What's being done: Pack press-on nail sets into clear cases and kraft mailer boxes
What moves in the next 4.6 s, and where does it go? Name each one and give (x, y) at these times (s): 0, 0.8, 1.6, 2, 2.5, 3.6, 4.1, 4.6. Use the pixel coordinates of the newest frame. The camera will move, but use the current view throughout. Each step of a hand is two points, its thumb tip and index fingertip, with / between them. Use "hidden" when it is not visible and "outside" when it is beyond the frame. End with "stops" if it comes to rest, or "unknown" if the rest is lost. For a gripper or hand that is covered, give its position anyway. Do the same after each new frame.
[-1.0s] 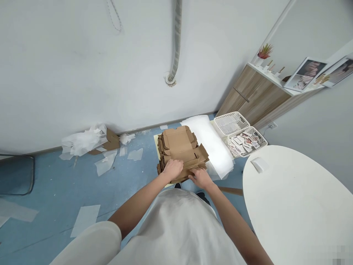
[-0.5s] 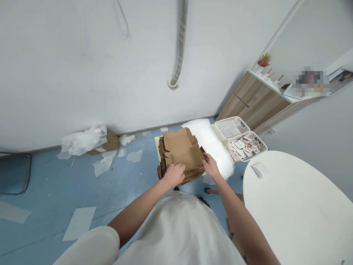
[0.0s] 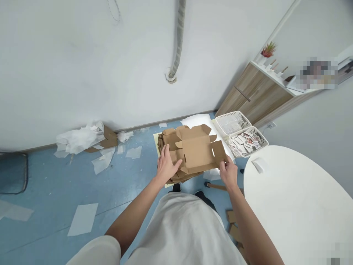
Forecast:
kraft cardboard mailer box: (197, 151) (285, 208) (289, 230) (292, 217) (288, 216) (281, 215) (274, 211) (275, 211)
left hand: (181, 160)/(169, 145) (257, 190)/(258, 184) (271, 211)/(269, 207) (272, 200)/(271, 194) (263, 213)/(273, 209) (263, 210)/(281, 210) (248, 193)/(252, 186) (256, 195)/(258, 193)
right hand: (223, 161)/(221, 155) (321, 253)/(302, 242) outside/(298, 258) (302, 255)/(303, 254) (317, 241)/(315, 241) (277, 228)/(291, 222) (269, 225)/(281, 218) (262, 224)/(279, 217)

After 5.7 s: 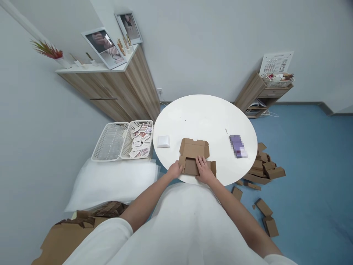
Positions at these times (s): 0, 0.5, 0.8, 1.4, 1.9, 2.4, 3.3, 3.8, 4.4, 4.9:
kraft cardboard mailer box: (194, 160) (192, 160) (193, 160) (193, 158) (195, 159) (195, 160) (200, 155) (210, 146) stops
left hand: (182, 165)/(180, 165) (180, 168)/(178, 168) (183, 168)/(179, 163) (185, 175)/(185, 154) (188, 177)/(186, 155) (189, 180)/(186, 157) (193, 168)/(189, 162) (204, 157)/(200, 152) (196, 163)/(190, 158) (167, 155)/(162, 152)
right hand: (197, 177)/(196, 158) (195, 179)/(194, 159) (197, 178)/(196, 159) (201, 176)/(198, 159) (214, 170)/(216, 162) (207, 169)/(209, 169) unknown

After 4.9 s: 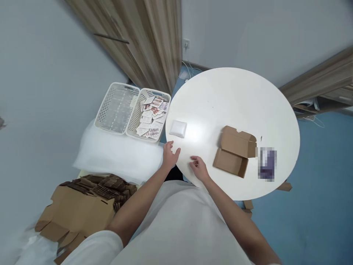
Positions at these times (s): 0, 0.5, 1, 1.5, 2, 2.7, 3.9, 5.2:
kraft cardboard mailer box: (234, 153) (234, 153) (234, 153) (234, 153) (234, 153) (234, 153) (234, 152) (234, 167)
white foam-wrapped packet: (178, 129) (179, 128) (188, 138) (231, 158) (229, 161) (227, 160) (230, 162) hidden
left hand: (180, 149)/(174, 142) (176, 130)/(173, 127) (182, 141)/(180, 137) (224, 164)/(222, 156) (223, 171)/(224, 160) (219, 173)/(224, 165) (217, 137)/(218, 141) (224, 164)/(221, 159)
right hand: (191, 162)/(191, 158) (185, 130)/(186, 133) (193, 141)/(193, 139) (238, 165)/(239, 158) (237, 169)/(233, 164) (235, 170)/(229, 166) (267, 147)/(250, 146) (257, 173)/(248, 162)

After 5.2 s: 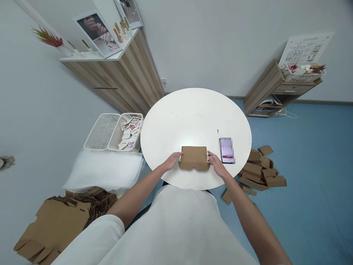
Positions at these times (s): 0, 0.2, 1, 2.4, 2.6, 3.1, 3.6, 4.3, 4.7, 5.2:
kraft cardboard mailer box: (194, 158) (194, 157) (192, 157) (177, 163) (177, 164) (176, 167) (180, 174) (185, 172) (235, 192) (323, 203)
left hand: (179, 154)/(184, 154) (187, 166)/(186, 159) (186, 171)/(183, 156) (168, 160)/(172, 153) (169, 161)/(172, 154) (167, 164)/(172, 160) (171, 178)/(175, 170) (179, 170)/(177, 162) (227, 184)/(221, 174) (304, 201)/(296, 185)
right hand: (210, 157)/(207, 152) (202, 169)/(204, 159) (198, 176)/(202, 162) (192, 165)/(192, 159) (192, 165)/(192, 161) (190, 171)/(193, 165) (192, 184)/(194, 177) (198, 177)/(203, 168) (245, 193)/(247, 186) (323, 220)/(330, 217)

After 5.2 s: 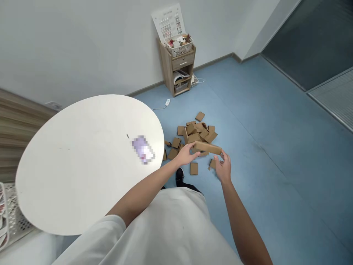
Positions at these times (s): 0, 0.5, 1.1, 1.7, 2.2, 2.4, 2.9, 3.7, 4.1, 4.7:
card of pink-purple press-on nails: (3, 240) (3, 240) (3, 240) (3, 240) (3, 240) (4, 238) (23, 228) (23, 224) (8, 227) (20, 231)
left hand: (199, 154)/(196, 143) (159, 163)/(157, 158) (114, 193)/(115, 189) (58, 238)/(60, 232) outside outside/(0, 250) (9, 243)/(19, 238) (10, 240)/(17, 235) outside outside
right hand: (215, 157)/(220, 150) (169, 157)/(169, 148) (133, 165)/(136, 155) (76, 211)/(76, 205) outside outside (16, 231)/(13, 226) (17, 228)/(13, 224) outside (9, 232)/(9, 223)

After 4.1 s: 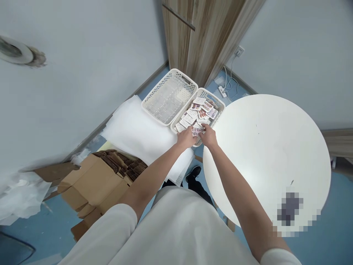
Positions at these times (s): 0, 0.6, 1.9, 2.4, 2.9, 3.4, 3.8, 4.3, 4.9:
card of pink-purple press-on nails: (198, 131) (225, 166) (250, 197) (250, 202) (246, 204) (243, 196) (231, 183) (217, 161) (211, 155)
left hand: (195, 137)/(193, 128) (221, 168)/(218, 157) (249, 199)/(245, 191) (250, 205)/(246, 197) (250, 203)/(245, 201) (243, 203)/(238, 190) (229, 192)/(227, 177) (215, 167)/(215, 155) (208, 163)/(209, 151)
right hand: (202, 133)/(201, 125) (237, 173)/(237, 163) (266, 213)/(263, 209) (266, 214)/(262, 210) (265, 212)/(259, 200) (256, 209)/(254, 197) (241, 196)/(242, 182) (220, 170)/(226, 158) (213, 163)/(218, 151)

